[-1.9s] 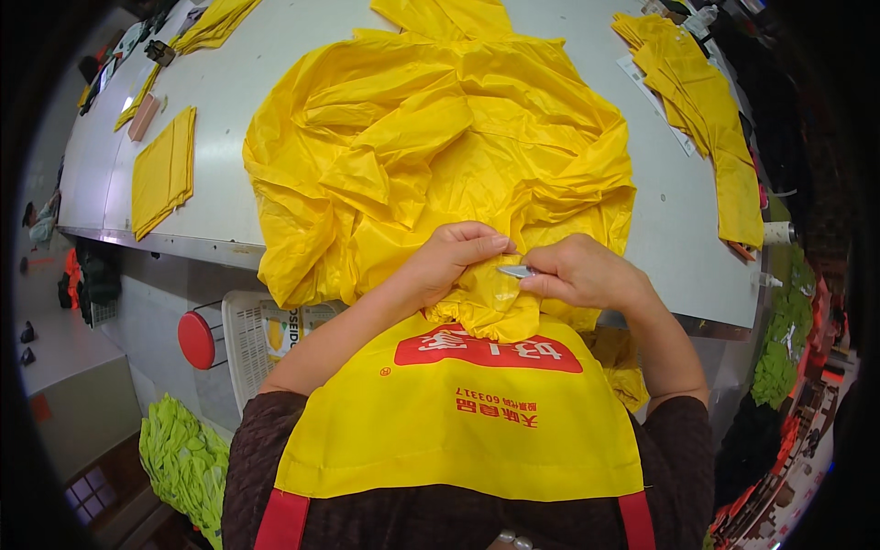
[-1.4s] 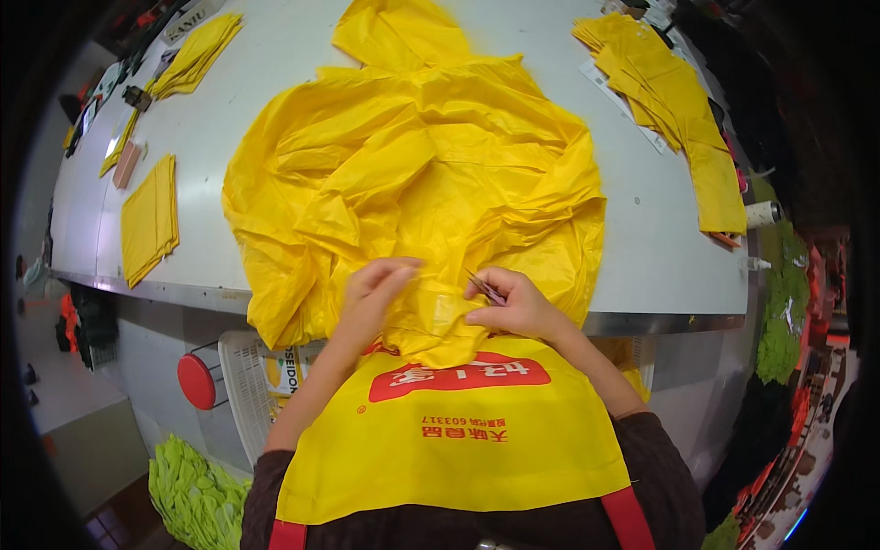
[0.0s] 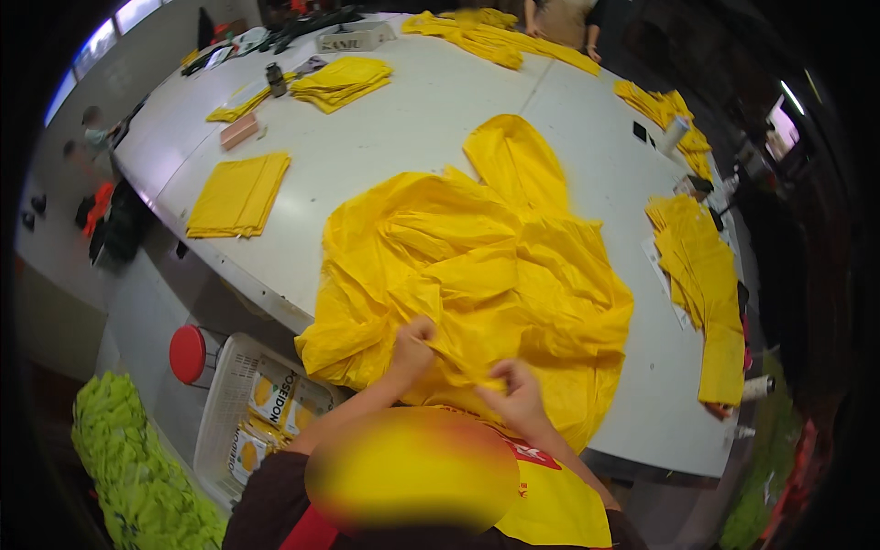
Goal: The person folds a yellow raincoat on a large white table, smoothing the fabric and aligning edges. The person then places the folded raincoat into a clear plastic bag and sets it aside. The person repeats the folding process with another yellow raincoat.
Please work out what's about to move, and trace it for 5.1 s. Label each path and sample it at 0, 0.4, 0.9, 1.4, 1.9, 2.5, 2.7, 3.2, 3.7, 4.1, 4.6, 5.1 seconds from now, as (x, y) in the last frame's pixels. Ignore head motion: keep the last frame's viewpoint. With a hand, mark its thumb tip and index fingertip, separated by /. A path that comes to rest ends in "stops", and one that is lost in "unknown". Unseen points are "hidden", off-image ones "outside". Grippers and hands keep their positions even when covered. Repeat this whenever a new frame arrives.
yellow hooded raincoat: (470, 286) (536, 290) (578, 309) (566, 300) (489, 291) (475, 281) (476, 284) (481, 276) (462, 254) stops
small metal thread snips: (500, 384) (557, 334) (542, 349) (628, 337) (668, 329) (694, 280) (700, 277) (718, 252) (713, 222) (667, 262) (671, 282) (657, 321)
yellow pouch with clear front: (698, 254) (698, 254) (698, 254) (698, 254) (698, 254) (694, 255) (691, 250) (699, 240) (599, 222) (568, 266) (572, 276) (568, 291)
left hand: (452, 341)/(440, 340) (485, 385)/(482, 366) (501, 356)/(501, 334) (416, 309)/(424, 303) (334, 317)/(335, 310) (342, 334)/(343, 327) (348, 334)/(349, 327) (319, 317)/(320, 311) (529, 257)/(520, 237) (522, 252)/(511, 218) (534, 255)/(529, 221) (540, 249)/(544, 229)
right hand: (474, 393)/(483, 376) (526, 353)/(537, 350) (515, 374)/(522, 360) (571, 364)/(580, 356) (663, 328)/(662, 333) (694, 285)/(696, 288) (699, 280)/(699, 283) (716, 253)/(719, 249) (695, 225)/(690, 210) (649, 261)/(645, 248) (654, 280)/(647, 266) (644, 328)/(637, 307)

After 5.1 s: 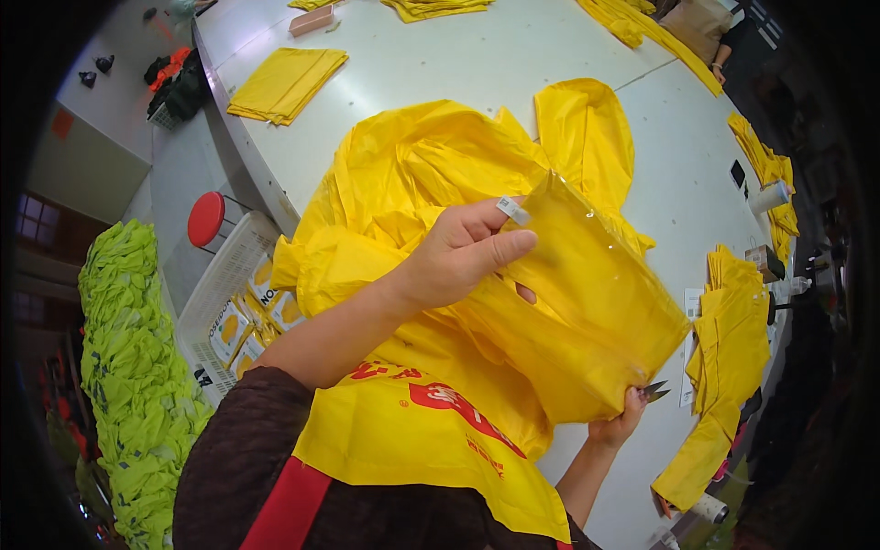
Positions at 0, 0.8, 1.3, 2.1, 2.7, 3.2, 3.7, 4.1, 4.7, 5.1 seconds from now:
yellow hooded raincoat: (419, 206) (419, 206) (419, 206) (419, 206) (471, 243) (484, 173) stops
small metal thread snips: (650, 393) (630, 404) (757, 371) (690, 363) (634, 354) (548, 228) (463, 137) stops
yellow pouch with clear front: (571, 302) (564, 310) (653, 337) (731, 335) (740, 332) stops
yellow pouch with HIMALAYA insert: outside outside outside outside outside outside outside outside (432, 52) (428, 70)
left hand: (522, 244)/(546, 219) (537, 248)/(556, 241) (512, 249)/(520, 224) (514, 343)/(521, 328) (446, 292)/(451, 260) (425, 241)/(444, 239) (392, 15)/(393, 13) (417, 5)/(417, 5) (385, 79)/(393, 74) (376, 106)/(385, 99)
right hand: (632, 393)/(638, 363) (612, 406)/(614, 374) (744, 362)/(742, 357) (698, 349)/(699, 349) (622, 348)/(615, 345) (483, 130)/(485, 127) (465, 140)/(468, 129) (462, 147)/(464, 133) (464, 141)/(466, 131) (468, 139)/(469, 132)

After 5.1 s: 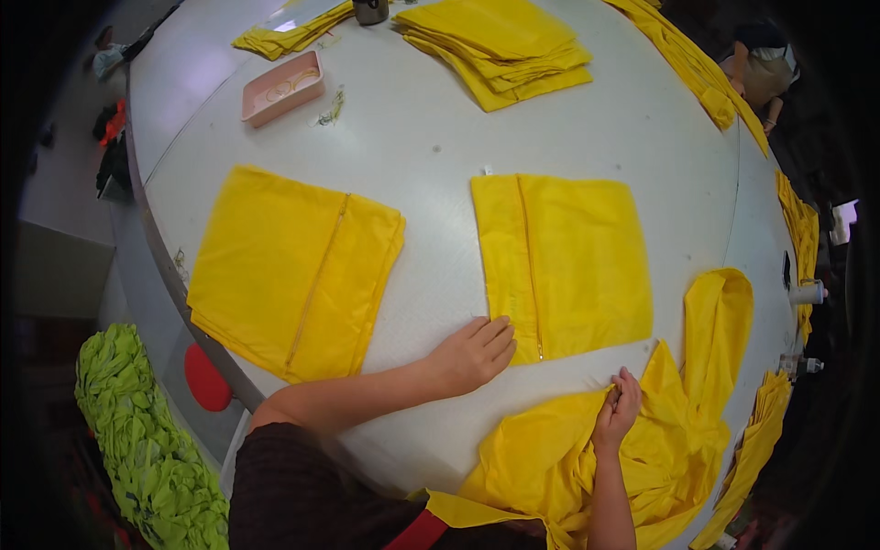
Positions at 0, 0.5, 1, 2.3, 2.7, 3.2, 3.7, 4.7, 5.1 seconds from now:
yellow pouch with HIMALAYA insert: (564, 267) (561, 264) (591, 251) (503, 216) (503, 215) (501, 213) (516, 214) (480, 29) (492, 22)
left hand: (494, 358)/(508, 342) (494, 357)/(511, 340) (531, 264)/(542, 247) (452, 261)/(448, 248) (455, 261)/(451, 247) (450, 261)/(447, 245) (477, 253)/(475, 245) (462, 62)/(471, 55) (458, 57)/(465, 36)

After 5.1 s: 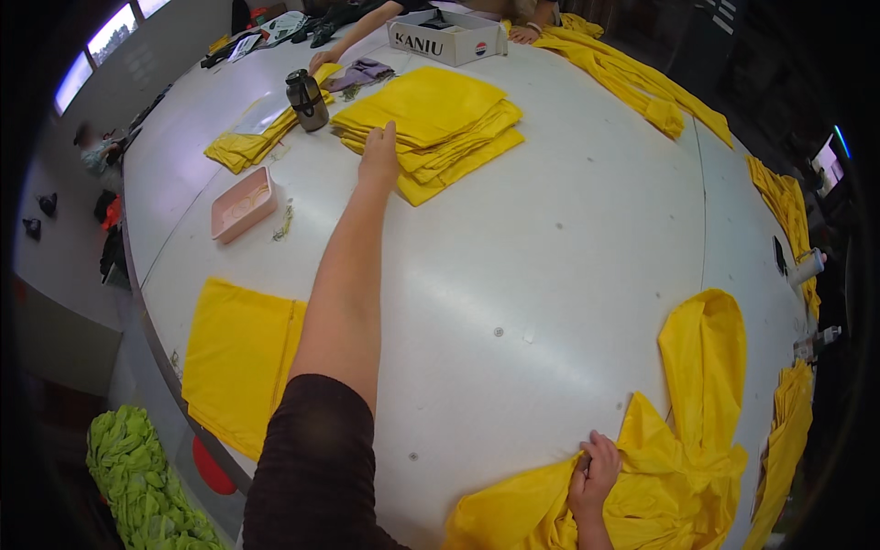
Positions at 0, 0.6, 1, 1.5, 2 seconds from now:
yellow hooded raincoat: (635, 474) (635, 474) (613, 508) (610, 532) (615, 542)
small metal thread snips: (583, 463) (587, 448) (638, 548) outside outside
left hand: (390, 152)/(392, 129) (516, 507)/(535, 489) outside/(522, 545) outside outside
right hand: (585, 464)/(587, 448) (589, 448)/(592, 434) outside/(593, 540) outside outside

